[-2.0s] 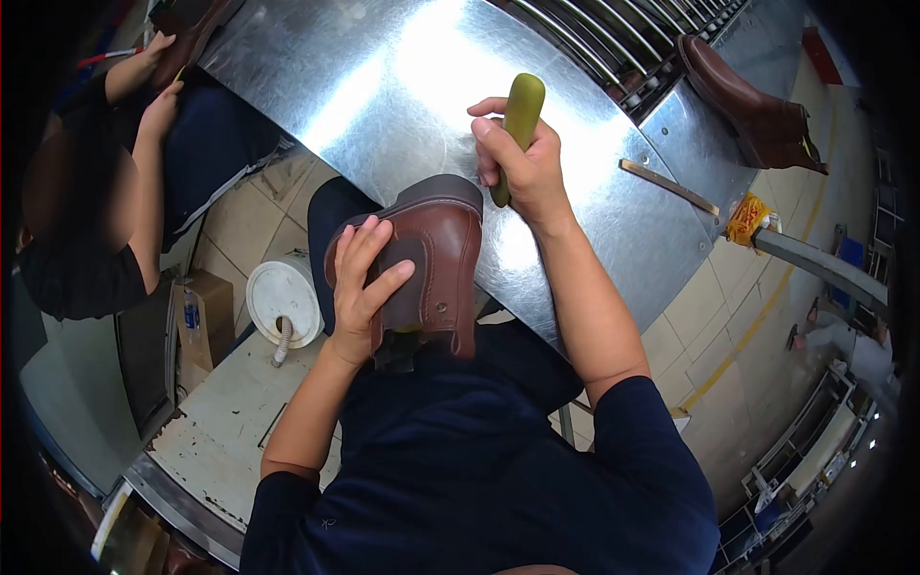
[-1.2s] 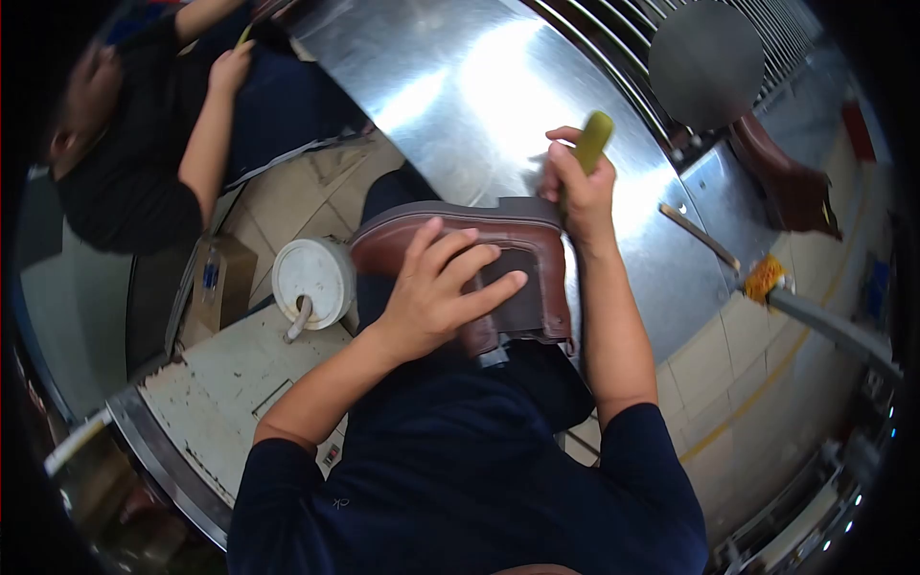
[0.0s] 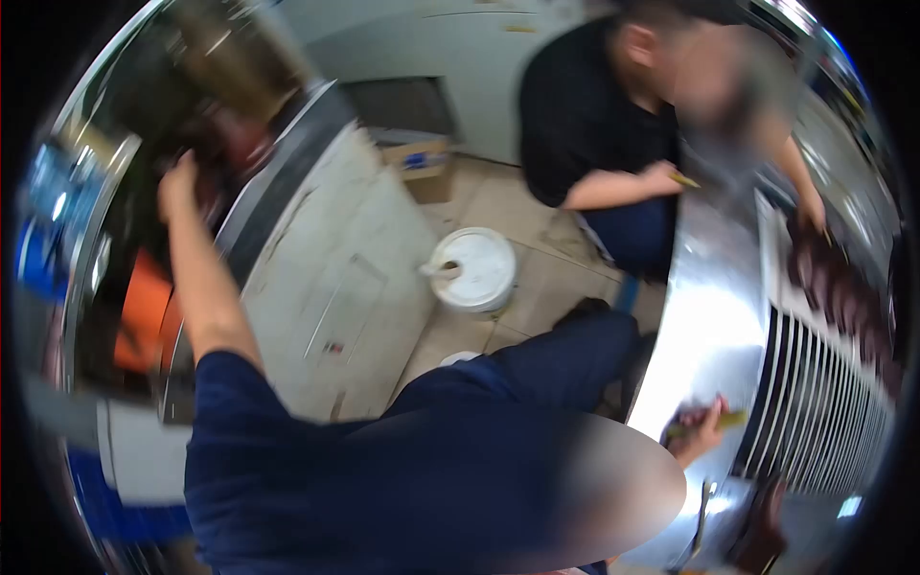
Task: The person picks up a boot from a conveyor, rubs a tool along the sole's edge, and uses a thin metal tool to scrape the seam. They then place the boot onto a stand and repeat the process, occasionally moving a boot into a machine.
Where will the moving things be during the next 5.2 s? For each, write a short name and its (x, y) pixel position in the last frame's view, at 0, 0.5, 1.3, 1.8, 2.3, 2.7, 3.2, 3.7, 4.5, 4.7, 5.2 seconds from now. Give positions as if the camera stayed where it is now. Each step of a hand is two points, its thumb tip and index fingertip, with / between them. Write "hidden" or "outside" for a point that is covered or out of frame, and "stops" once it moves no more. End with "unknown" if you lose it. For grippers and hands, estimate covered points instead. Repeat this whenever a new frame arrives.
olive green rubbing tool: (710, 424) (723, 421) (728, 416) (730, 412) (720, 424) (722, 426) (730, 436) (730, 439) (735, 440) (741, 418) (734, 403)
brown leather ankle boot: (762, 528) (762, 528) (755, 545) (817, 310) (643, 370) (629, 378) (629, 387) (628, 393) (642, 367) (661, 359) (665, 359)
left hand: (195, 152)/(178, 176) (613, 187)/(620, 152) (758, 554)/(776, 542) (844, 331)/(836, 307) (635, 378)/(648, 343) (617, 406)/(654, 368) (618, 407)/(660, 372) (625, 402)/(663, 371) (647, 383)/(661, 364) (681, 363)/(686, 347) (686, 351)/(686, 343)
right hand: (718, 402)/(719, 394) (726, 414)/(727, 412) (718, 401)/(739, 397) (726, 410)/(725, 409) (719, 406)/(721, 404) (722, 409)/(721, 407) (740, 422)/(742, 408) (736, 417)/(731, 413) (749, 419)/(739, 416) (756, 391)/(745, 392) (744, 379)/(737, 377)

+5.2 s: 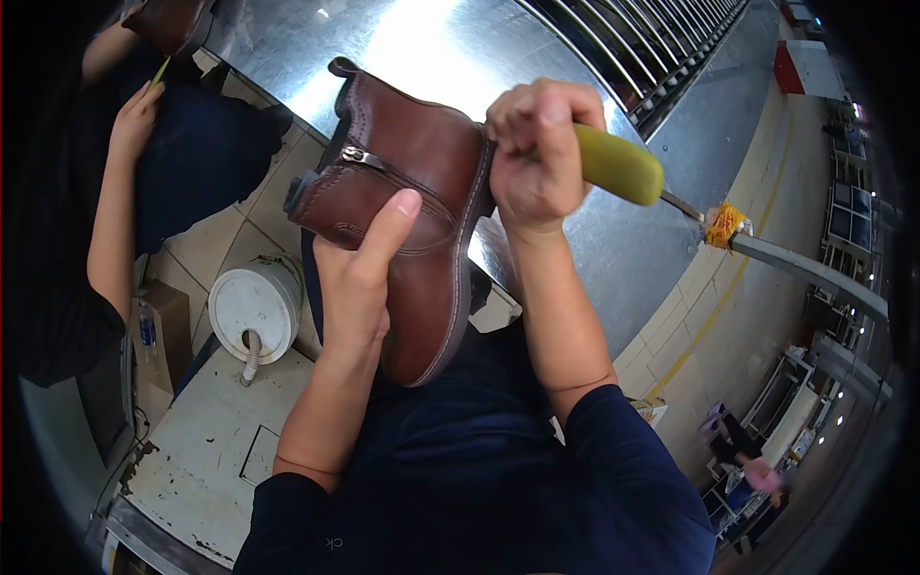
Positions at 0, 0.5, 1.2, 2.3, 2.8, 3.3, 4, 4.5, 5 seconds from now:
olive green rubbing tool: (586, 155) (551, 272) (654, 248) (657, 263) (634, 210) (606, 142) (553, 199) (594, 167) (588, 175)
brown leather ankle boot: (407, 208) (401, 218) (455, 274) (475, 268) (465, 264) (461, 247) (472, 242) (389, 277) (390, 289)
left hand: (407, 197)/(394, 171) (390, 193)/(383, 173) (462, 313)/(448, 256) (455, 291)/(508, 284) (439, 301)/(502, 291) (462, 305)/(430, 236) (514, 367)/(446, 270) (360, 362)/(337, 320) (368, 368)/(341, 311)
right hand: (552, 102)/(532, 105) (497, 233)/(492, 225) (670, 209)/(645, 194) (660, 233)/(644, 226) (619, 165)/(614, 164) (588, 112)/(578, 108) (518, 200)/(528, 175) (563, 159)/(552, 150) (559, 166)/(542, 158)

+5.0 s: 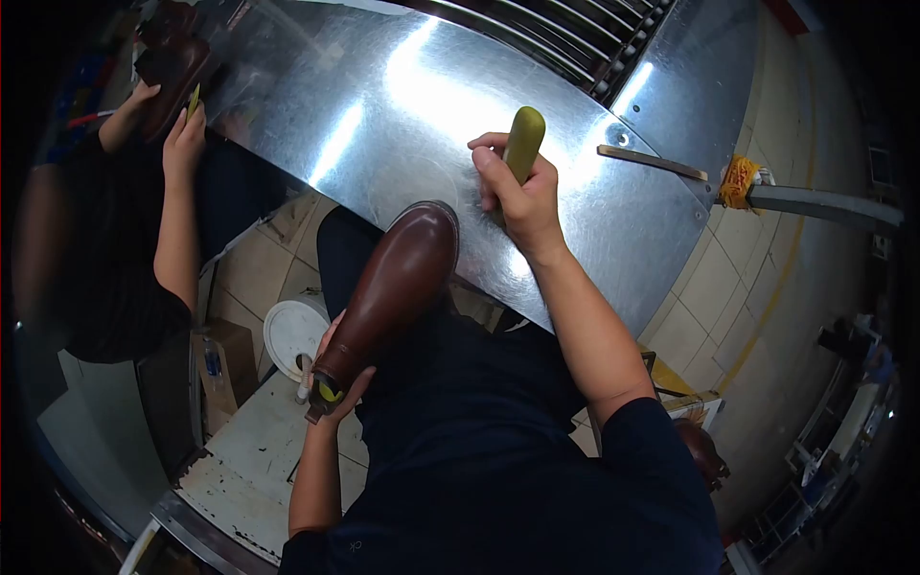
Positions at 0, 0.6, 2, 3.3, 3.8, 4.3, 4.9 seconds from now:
olive green rubbing tool: (517, 155) (536, 178) (512, 187) (513, 188) (508, 182) (518, 183) (510, 190)
brown leather ankle boot: (388, 299) (373, 208) outside outside hidden hidden hidden
left hand: (373, 370)/(344, 321) (328, 255)/(264, 179) outside (196, 565)/(188, 566) outside outside outside
right hand: (478, 155)/(470, 153) (510, 159)/(490, 135) (476, 172)/(466, 156) (479, 174)/(467, 158) (476, 173)/(463, 156) (484, 170)/(472, 155) (475, 175)/(465, 158)

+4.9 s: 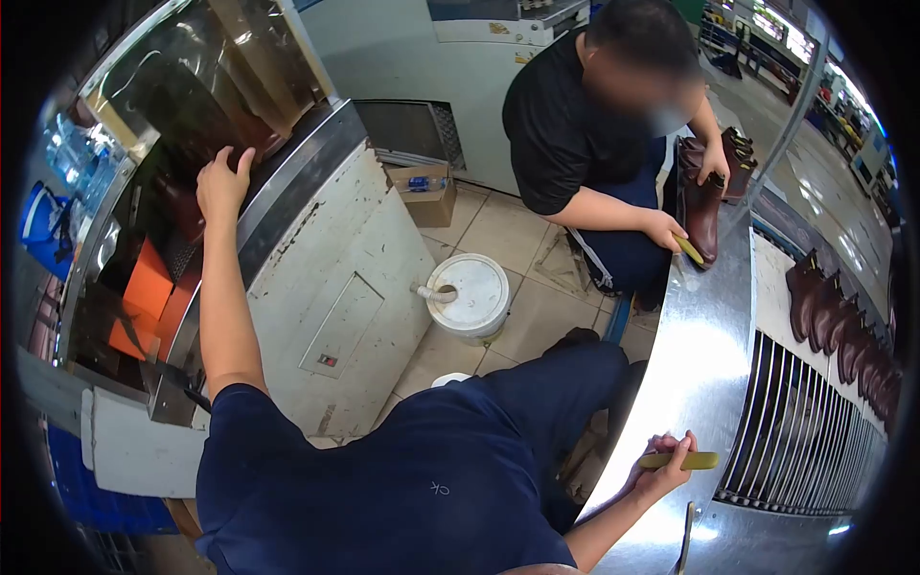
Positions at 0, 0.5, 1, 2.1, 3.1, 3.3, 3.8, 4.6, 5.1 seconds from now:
left hand: (250, 157)/(229, 154) (288, 139)/(271, 126) (627, 403)/(650, 389) (664, 438)/(692, 427) (662, 440)/(681, 434) (663, 440)/(681, 434) (663, 439)/(682, 433) (669, 434)/(681, 434) (659, 436)/(675, 432)
right hand: (688, 440)/(689, 431) (687, 439)/(688, 432) (692, 450)/(696, 442) (687, 439)/(691, 434) (672, 431)/(689, 424) (672, 431)/(689, 424) (671, 431)/(689, 425) (687, 454)/(682, 440) (692, 454)/(696, 445)

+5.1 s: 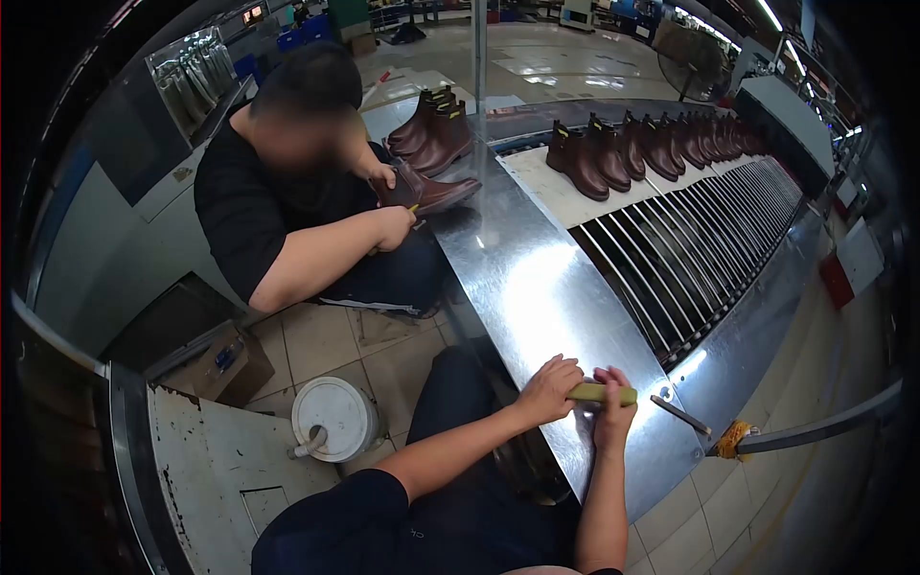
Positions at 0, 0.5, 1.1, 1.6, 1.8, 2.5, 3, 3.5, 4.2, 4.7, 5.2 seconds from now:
right hand: (612, 383)/(610, 369) (584, 390)/(588, 381) (590, 392)/(598, 379) (571, 393)/(585, 374) (576, 394)/(589, 373) (589, 392)/(602, 375) stops

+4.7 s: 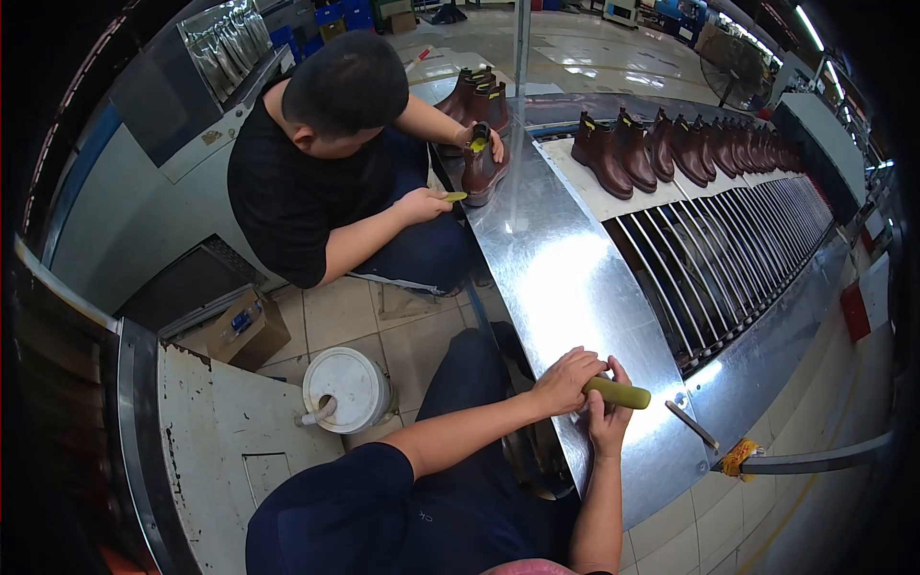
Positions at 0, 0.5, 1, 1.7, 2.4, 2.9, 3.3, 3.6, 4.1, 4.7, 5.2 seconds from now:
olive green rubbing tool: (614, 391) (620, 391) (615, 408) (624, 402) (621, 400) (623, 403) (607, 395) (602, 393) (628, 410) (619, 282) (624, 279)
brown leather ankle boot: (601, 157) (601, 157) (601, 157) (601, 157) (601, 157) (601, 157) (601, 157) (601, 157) (601, 157) (601, 157) (582, 166)
left hand: (597, 388)/(600, 374) (593, 388)/(602, 375) (592, 390)/(605, 368) (601, 398)/(618, 363) (598, 394)/(617, 365) (597, 394)/(618, 368) (609, 394)/(619, 368) (607, 400)/(617, 381) (593, 383)/(612, 360) (600, 191)/(586, 169) (596, 162)/(560, 149)
right hand: (596, 389)/(605, 371) (602, 389)/(612, 371) (592, 391)/(600, 379) (618, 382)/(628, 364) (604, 380)/(629, 361) (607, 382)/(636, 363) (597, 380)/(621, 358) (599, 379)/(623, 365) (617, 386)/(625, 373) (610, 276)/(616, 272) (617, 272)/(621, 268)

